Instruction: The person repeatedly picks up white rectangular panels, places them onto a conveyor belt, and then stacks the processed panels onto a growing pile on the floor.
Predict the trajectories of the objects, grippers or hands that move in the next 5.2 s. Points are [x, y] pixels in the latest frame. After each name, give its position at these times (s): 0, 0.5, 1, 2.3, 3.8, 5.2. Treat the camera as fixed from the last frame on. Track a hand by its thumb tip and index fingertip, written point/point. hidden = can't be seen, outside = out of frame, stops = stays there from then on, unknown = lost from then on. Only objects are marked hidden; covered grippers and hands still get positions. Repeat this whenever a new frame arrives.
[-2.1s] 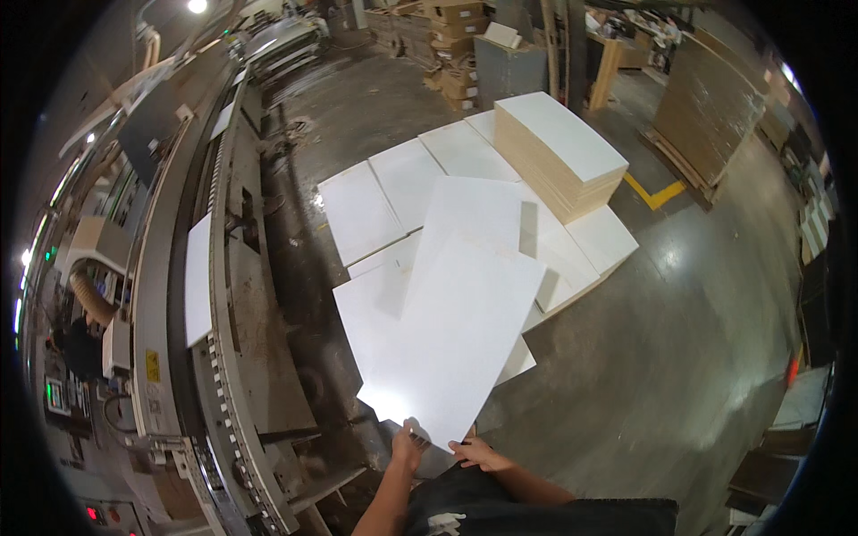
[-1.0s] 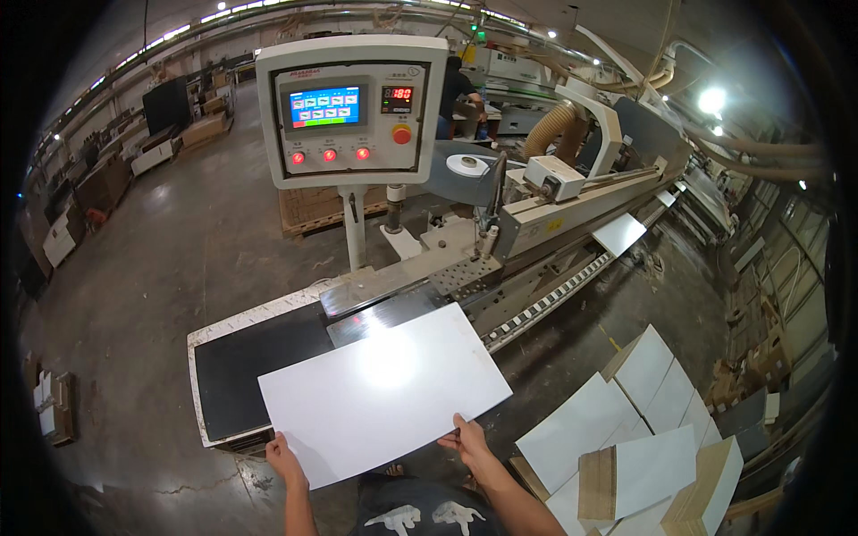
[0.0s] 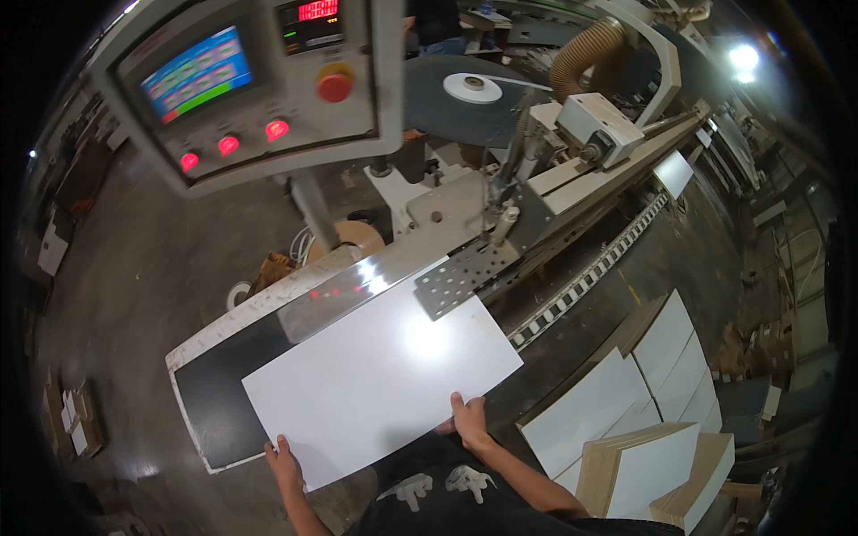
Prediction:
white rectangular panel: [382, 379] [434, 349] [481, 325] [717, 142] stops
white rectangular panel: [654, 472] [654, 472] [654, 472] [639, 458] [565, 458] [385, 375]
left hand: [278, 435]/[273, 438] [328, 407]/[322, 409] [400, 363]/[398, 367] [504, 447]/[499, 441] [495, 443]/[486, 445] [289, 433]/[290, 437]
right hand: [455, 393]/[459, 399] [509, 352]/[512, 351] [557, 339]/[546, 345] [597, 506]/[581, 502] [577, 492]/[570, 482] [462, 385]/[464, 389]

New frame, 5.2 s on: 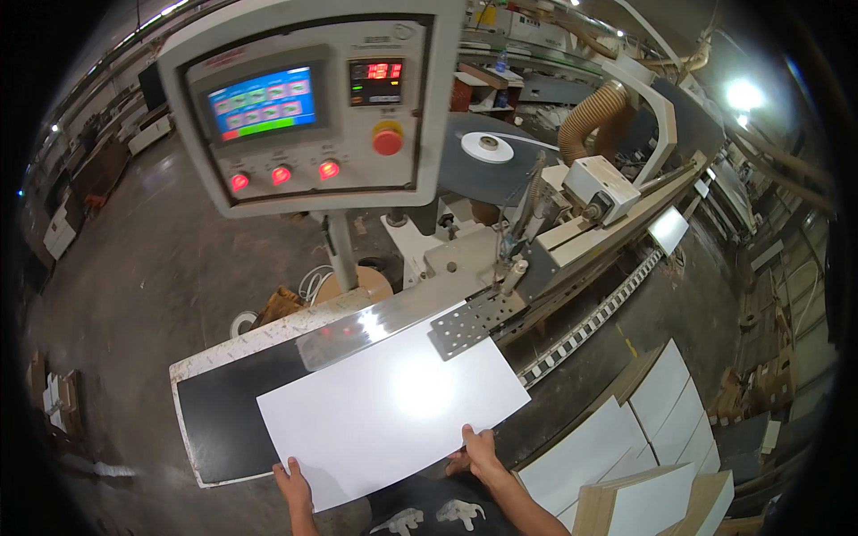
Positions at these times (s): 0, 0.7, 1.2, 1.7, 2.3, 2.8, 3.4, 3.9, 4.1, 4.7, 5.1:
white rectangular panel: [395, 409] [462, 387] [687, 211] stops
white rectangular panel: [653, 501] [653, 501] [653, 501] [653, 501] [646, 506] [637, 491] [604, 512] [532, 473] [464, 467] [373, 432] [379, 413]
left hand: [290, 459]/[290, 463] [361, 426]/[357, 431] [414, 401]/[407, 400] [460, 418]/[459, 416] [514, 502]/[510, 495] [550, 511]/[544, 506] [537, 497]/[527, 500] [444, 468]/[439, 466] [332, 474]/[336, 474] [278, 457]/[277, 458] [283, 451]/[275, 451]
right hand: [466, 424]/[467, 429] [530, 377]/[531, 378] [529, 413]/[500, 423] [546, 512]/[535, 507] outside [577, 521]/[566, 520] outside [547, 509]/[532, 506] [516, 492]/[505, 490] [460, 435]/[454, 438] [460, 425]/[456, 432]

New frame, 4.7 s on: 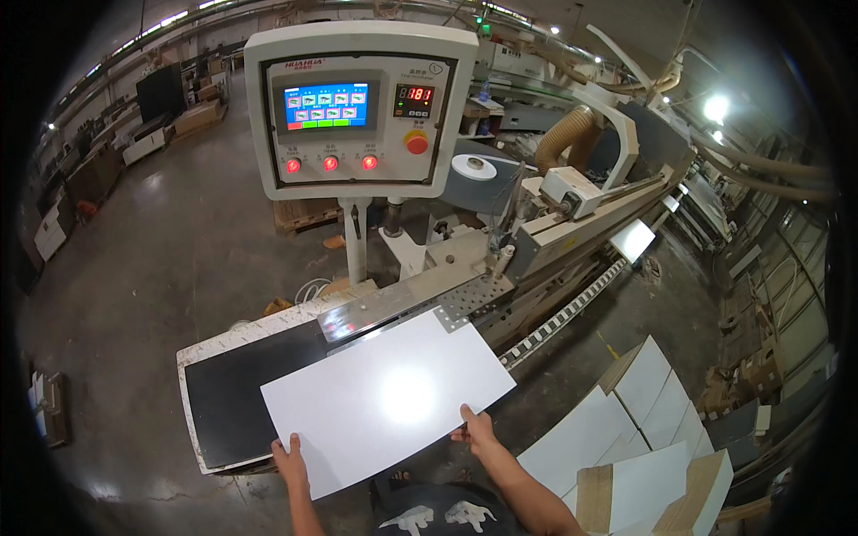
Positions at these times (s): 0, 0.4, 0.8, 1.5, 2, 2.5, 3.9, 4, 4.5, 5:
white rectangular panel: [389, 399] [394, 382] [433, 365] [481, 341] [515, 328] [635, 256] stops
white rectangular panel: [649, 486] [649, 486] [649, 486] [649, 486] [649, 486] [649, 486] [622, 490] [614, 501] [583, 502] [487, 445]
left hand: [291, 435]/[288, 438] [296, 430]/[287, 432] [321, 422]/[311, 425] [385, 376]/[368, 381] [447, 347]/[453, 353] [472, 376]/[469, 368] [551, 478]/[549, 475] [547, 483]/[542, 481] [534, 482]/[520, 482] [387, 455]/[386, 459]
right hand: [465, 406]/[459, 412] [464, 399]/[461, 407] [486, 388]/[491, 401] [529, 347]/[530, 357] [520, 456]/[521, 460] [576, 524]/outside [568, 533]/[555, 532] outside [571, 533]/outside [539, 483]/[527, 479]

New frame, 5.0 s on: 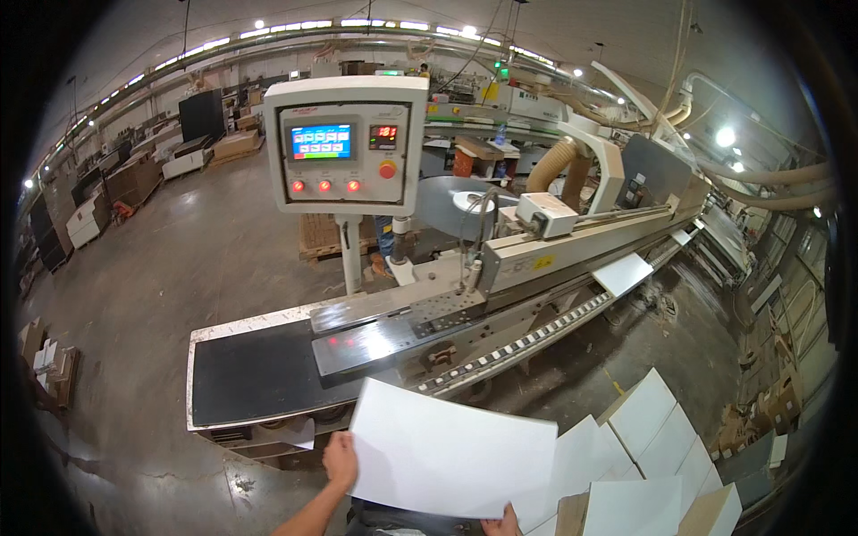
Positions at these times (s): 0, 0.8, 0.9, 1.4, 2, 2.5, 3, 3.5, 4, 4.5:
white rectangular panel: [453, 453] [364, 388] [365, 384] [405, 377] [460, 348] [498, 356] [646, 253] stops
white rectangular panel: [633, 509] [633, 509] [633, 509] [633, 509] [633, 509] [633, 509] [633, 509] [611, 510] [571, 522] [531, 509]
left hand: [347, 436]/[347, 442] [272, 411]/[271, 417] [272, 409]/[269, 413] [302, 406]/[297, 407] [363, 379]/[349, 379] [420, 361]/[424, 369] [416, 352]/[413, 348] [509, 463]/[509, 459] [507, 518]/[499, 522] [471, 476]/[459, 478]
right hand: [508, 502]/[497, 497] [434, 397]/[431, 407] [435, 398]/[434, 407] [471, 388]/[471, 399] [512, 359]/[514, 372] [477, 482]/[484, 484] outside outside outside outside

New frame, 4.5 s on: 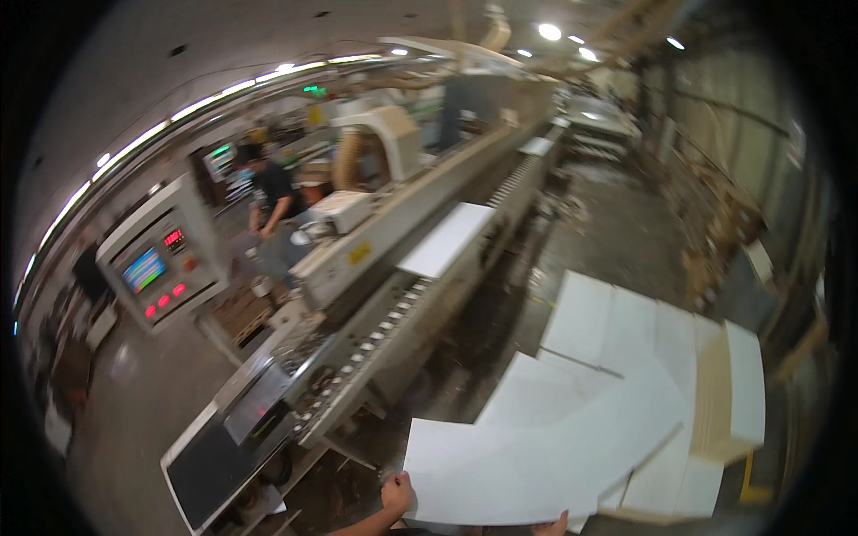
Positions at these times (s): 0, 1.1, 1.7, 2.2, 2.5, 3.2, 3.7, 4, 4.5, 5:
white rectangular panel: [503, 472] [269, 440] [275, 414] [300, 390] [325, 387] [442, 240] stops
white rectangular panel: [637, 409] [637, 409] [637, 409] [637, 409] [637, 409] [637, 409] [637, 409] [616, 426] [601, 426] [575, 457]
left hand: [405, 473]/[402, 479] [239, 501]/[245, 506] [243, 492]/[246, 498] [257, 474]/[258, 484] [278, 450]/[282, 459] [294, 419]/[292, 415] [300, 425]/[299, 420] [348, 441]/[346, 438] [409, 466]/[405, 458] [471, 483]/[470, 483]
right hand: [566, 511]/[549, 504] [337, 428]/[340, 434] [344, 421]/[354, 432] [373, 407]/[384, 416] [381, 365]/[385, 368] [370, 398]/[360, 410] [528, 506]/[538, 512] [569, 496]/[583, 504] [567, 476]/[554, 482] [511, 518]/[494, 522]

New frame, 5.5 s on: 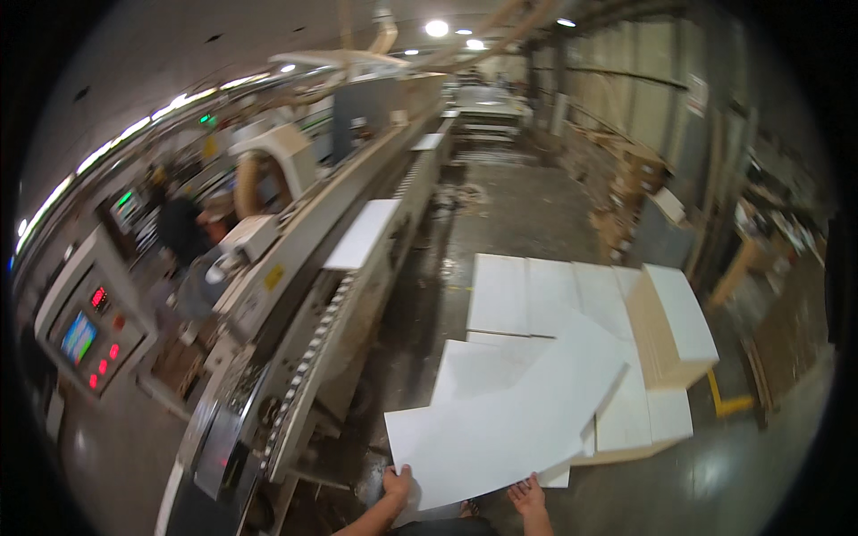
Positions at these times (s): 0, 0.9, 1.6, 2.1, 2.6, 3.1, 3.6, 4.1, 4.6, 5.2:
white rectangular panel: [483, 440] [245, 495] [241, 476] [257, 436] [280, 412] [321, 319] stops
white rectangular panel: [583, 355] [583, 355] [583, 355] [583, 355] [583, 355] [583, 355] [583, 355] [560, 385] [544, 389] [519, 435]
left hand: [406, 466]/[400, 468] outside outside [236, 524]/outside [253, 479]/[257, 487] [260, 470]/[260, 471] [243, 446]/[244, 442] [334, 489]/[330, 483] [394, 494]/[386, 489] [448, 463]/[451, 466]
right hand: [533, 474]/[523, 478] [300, 471]/[307, 476] [297, 457]/[314, 461] [318, 424]/[348, 421] [324, 367]/[338, 369] [304, 414]/[299, 434] [449, 467]/[449, 470] [539, 458]/[555, 460] [528, 445]/[518, 453] [486, 499]/[473, 500]

